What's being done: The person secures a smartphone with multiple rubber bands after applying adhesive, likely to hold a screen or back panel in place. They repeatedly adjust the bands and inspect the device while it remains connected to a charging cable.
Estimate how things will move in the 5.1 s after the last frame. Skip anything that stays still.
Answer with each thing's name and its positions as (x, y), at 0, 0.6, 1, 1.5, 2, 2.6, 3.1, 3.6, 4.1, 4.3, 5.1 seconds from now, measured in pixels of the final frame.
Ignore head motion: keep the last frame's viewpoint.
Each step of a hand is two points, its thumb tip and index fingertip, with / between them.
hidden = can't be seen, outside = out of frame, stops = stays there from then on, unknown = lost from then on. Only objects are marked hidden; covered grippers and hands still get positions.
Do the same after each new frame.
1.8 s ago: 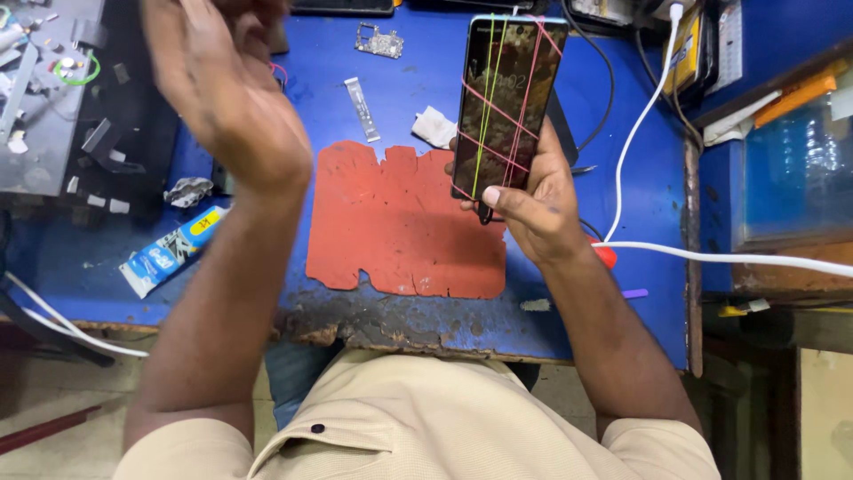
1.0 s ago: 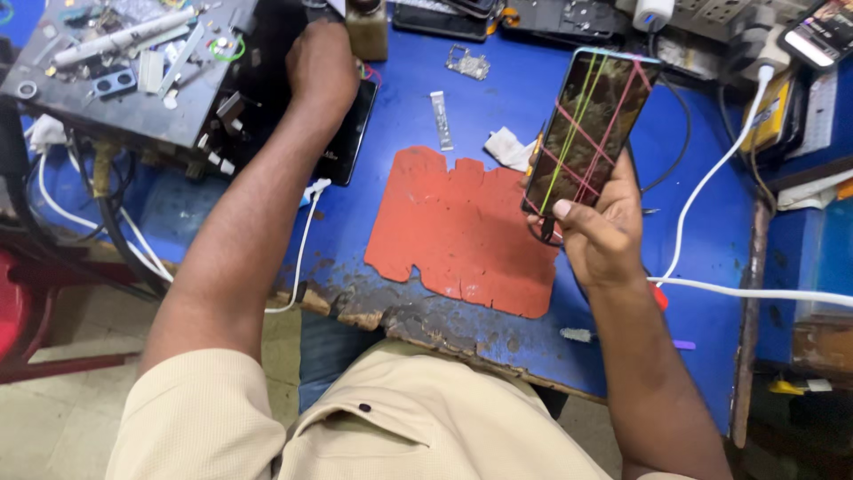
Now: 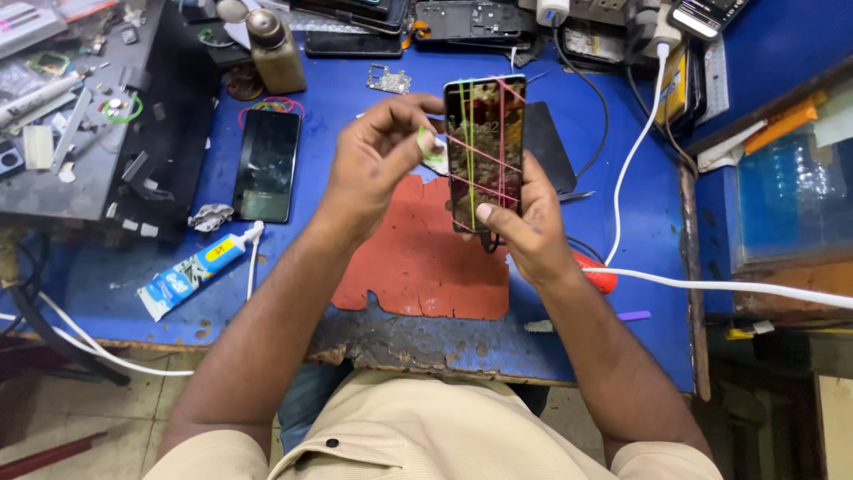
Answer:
smartphone wrapped in rubber bands: (485, 153) (458, 165) (453, 164) (470, 146) (434, 175) (437, 159) (430, 168) (397, 179) (377, 173) (386, 181) (413, 173)
green rubber band: (426, 141) (459, 176) (490, 152) (520, 143) (552, 132) (503, 179) (467, 214) (489, 144) (497, 201) (480, 198) (465, 179)
black charging cable: (490, 245) (579, 246) (531, 238) (481, 231) (486, 231) (583, 244) (574, 240) (488, 267) (478, 264) (479, 261) (464, 266)
left hand: (428, 141)/(425, 136) (451, 177)/(451, 170) (438, 173)/(435, 154) (455, 179)/(406, 131) (455, 182)/(471, 145) (458, 193)/(457, 107) (452, 215)/(434, 116) (404, 155)/(414, 95) (375, 151)/(384, 95) (392, 163)/(403, 107) (416, 175)/(429, 119)
right hand: (481, 209)/(484, 153) (458, 196)/(481, 171) (475, 201)/(485, 159) (495, 189)/(503, 156) (547, 136)/(544, 104) (455, 235)/(482, 207) (459, 228)/(469, 207) (511, 179)/(527, 169) (538, 208)/(551, 194) (526, 203)/(523, 198) (449, 214)/(470, 199)

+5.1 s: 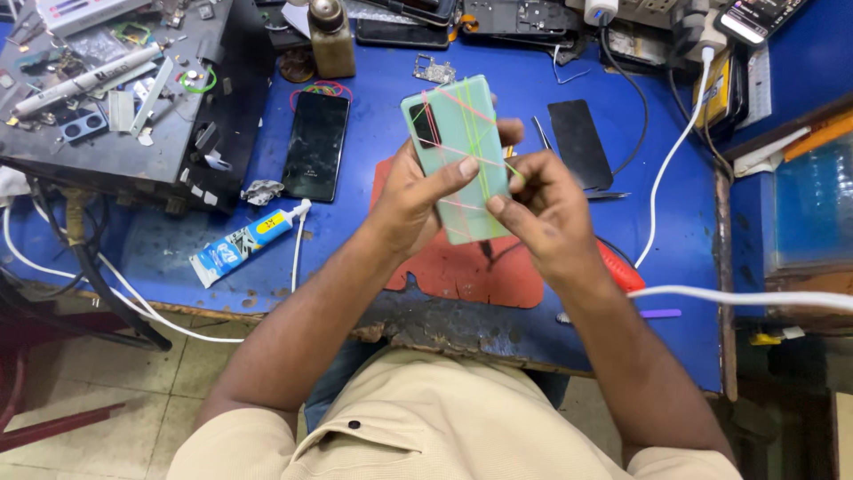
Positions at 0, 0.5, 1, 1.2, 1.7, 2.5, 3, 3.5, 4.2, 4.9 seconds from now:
smartphone wrapped in rubber bands: (460, 160) (443, 142) (436, 127) (476, 139) (500, 152) (501, 157) (443, 148) (419, 103) (408, 103) (406, 116)
green rubber band: (509, 169) hidden hidden hidden (500, 132) (500, 140) hidden hidden hidden hidden
black charging cable: (504, 253) (480, 238) (515, 233) (517, 241) (520, 263) (517, 269) (572, 216) (514, 218) (514, 210) (477, 210)
red-handled electric tool: (617, 267) (617, 267) (617, 267) (617, 267) (617, 267) (617, 267) (617, 267) (617, 267) (629, 210) (710, 210)
left hand: (466, 161)/(478, 108) (462, 128)/(461, 98) (443, 101)/(410, 63) (502, 97)/(433, 32) (462, 140)/(461, 77) (458, 138)/(456, 82) (482, 165)/(466, 117) (444, 105)/(443, 90) (429, 96)/(391, 69) (382, 91)/(434, 92)
right hand: (490, 202)/(512, 189) (489, 260)/(494, 242) (459, 268)/(451, 244) (483, 207)/(506, 130) (543, 169)/(506, 142) (563, 161)/(503, 149) (481, 226)/(485, 163) (769, 292)/(734, 282) (615, 231)/(638, 199) (492, 186)/(490, 165)

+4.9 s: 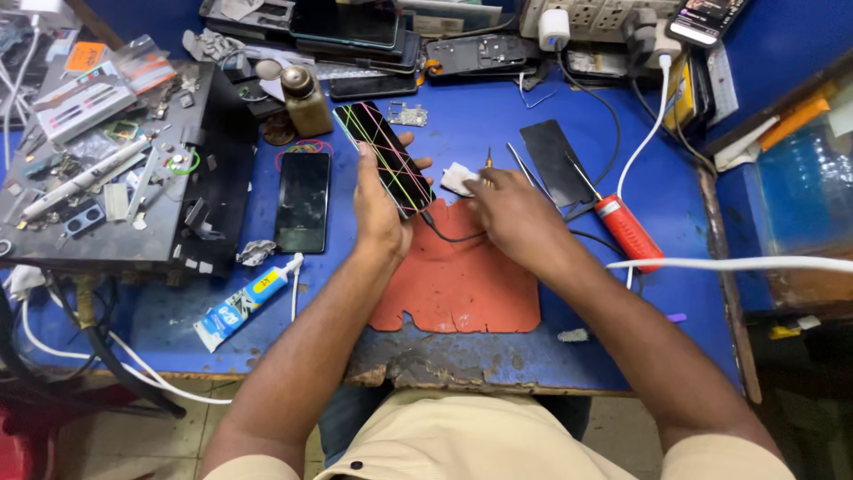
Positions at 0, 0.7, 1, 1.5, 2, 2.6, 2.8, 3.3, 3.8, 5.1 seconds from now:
smartphone wrapped in rubber bands: (385, 160) (420, 164) (424, 168) (423, 174) (423, 174) (421, 176) (424, 176) (427, 177) (427, 175) (420, 181)
black charging cable: (467, 239) (508, 244) (489, 253) (496, 256) (496, 254) (491, 255) stops
crumpled white tissue: (458, 179) (552, 167) (558, 162) stops
small yellow screwdriver: (488, 163) (541, 153) (566, 149) stops
left hand: (359, 142)/(409, 134) (388, 149)/(439, 148) (391, 151)/(441, 149) (389, 155)/(435, 148) (389, 154)/(435, 148) (386, 156)/(433, 151) (389, 157)/(435, 152) (394, 159)/(438, 153) (392, 158)/(438, 153) (390, 160)/(431, 162)
right hand: (479, 214)/(474, 193) (570, 187)/(566, 182) (516, 176)/(499, 173) (706, 140)/(608, 110) (688, 138)/(593, 114) (665, 152)/(570, 128) (635, 162)/(547, 129) (614, 168)/(540, 135) (647, 159)/(564, 132) (515, 193)/(513, 185)

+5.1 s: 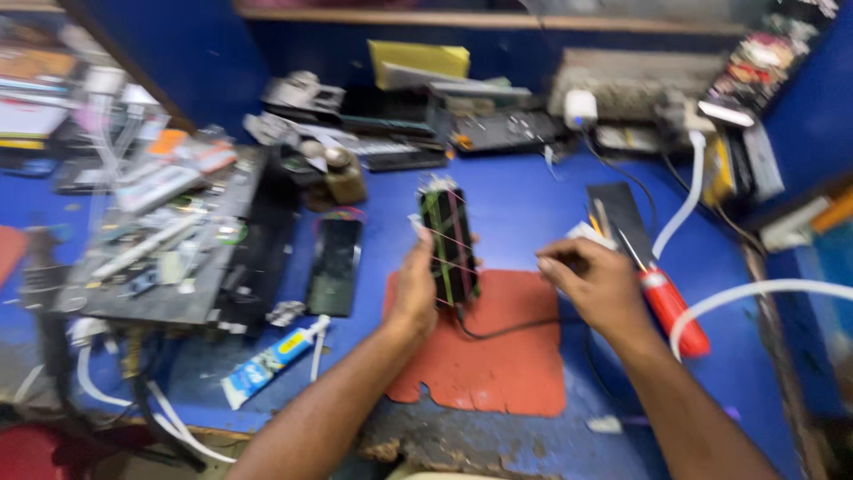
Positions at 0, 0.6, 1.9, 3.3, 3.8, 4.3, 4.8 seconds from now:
smartphone wrapped in rubber bands: (448, 247) (454, 246) (450, 247) (445, 238) (447, 234) (473, 244) (520, 256)
green rubber band: hidden hidden (448, 231) (443, 223) (456, 225) (469, 227) (519, 239)
black charging cable: (513, 328) (515, 327) (517, 324) (525, 315) (525, 313) (618, 310) (621, 305)
left hand: (419, 227)/(460, 228) (427, 228)/(463, 229) (421, 228)/(458, 229) (412, 223)/(454, 217) (413, 219)/(455, 212) (430, 235)/(488, 228) (413, 212)/(407, 211)
right hand: (543, 263)/(541, 253) (523, 271)/(521, 264) (531, 242)/(528, 239) (553, 215)/(658, 120) (529, 233)/(582, 144) (523, 273)/(498, 272) (559, 250)/(505, 251)

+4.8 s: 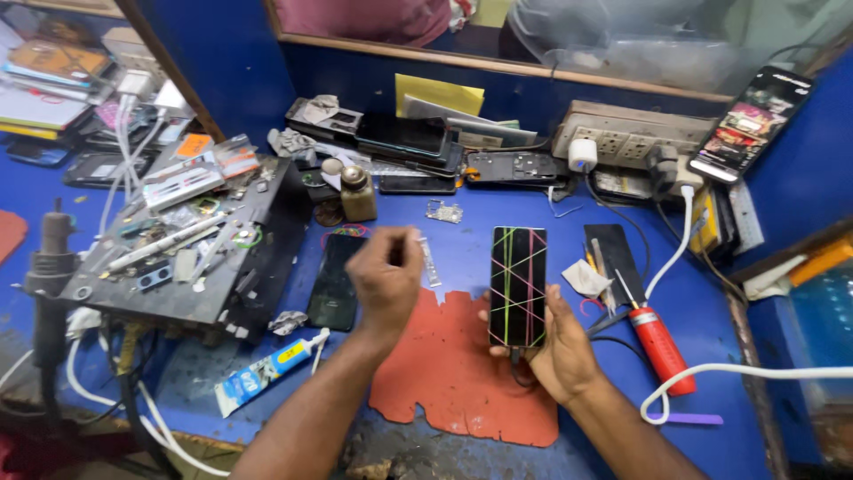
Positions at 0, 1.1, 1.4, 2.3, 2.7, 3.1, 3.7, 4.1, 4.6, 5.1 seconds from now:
left hand: (420, 234)/(415, 233) (470, 279)/(481, 267) (467, 279)/(477, 267) (380, 220)/(415, 195) (427, 243)/(438, 223) (438, 251)/(434, 227) (439, 253)/(420, 197) (363, 215)/(370, 180) (465, 278)/(432, 197) (461, 266)/(417, 191)

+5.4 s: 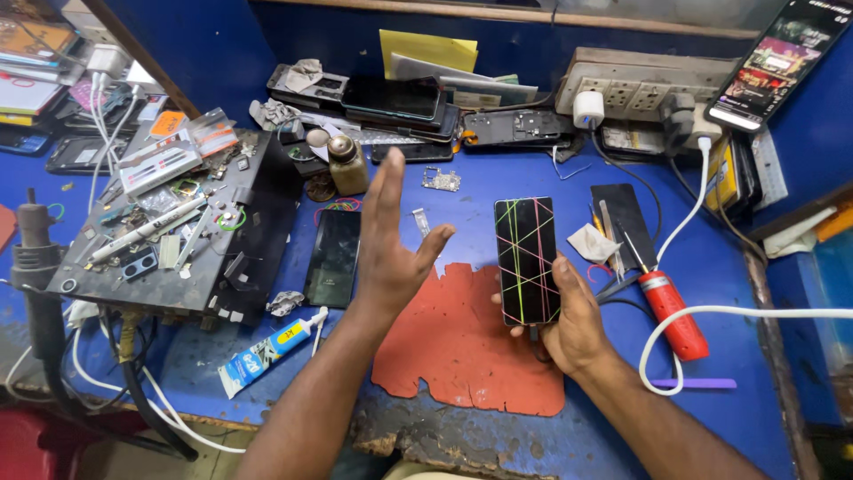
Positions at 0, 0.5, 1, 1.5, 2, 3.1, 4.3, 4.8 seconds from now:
smartphone wrapped in rubber bands: (528, 261) (526, 262) (527, 261) (524, 259) (510, 253) (516, 284) (521, 272) (519, 271)
green rubber band: (526, 243) (525, 243) (527, 242) (519, 240) (511, 238) (515, 265) hidden hidden
left hand: (454, 232)/(394, 161) (458, 228)/(404, 163) (458, 229)/(419, 166) (386, 196)/(409, 175) (486, 266)/(502, 232) (474, 252)/(483, 215) (383, 204)/(369, 147) (400, 202)/(424, 181)
right hand: (565, 259)/(523, 253) (563, 259)/(521, 252) (564, 256)/(522, 254) (563, 256)/(518, 247) (567, 262)/(517, 242) (561, 262)/(493, 273) (563, 256)/(500, 263) (566, 256)/(500, 263)

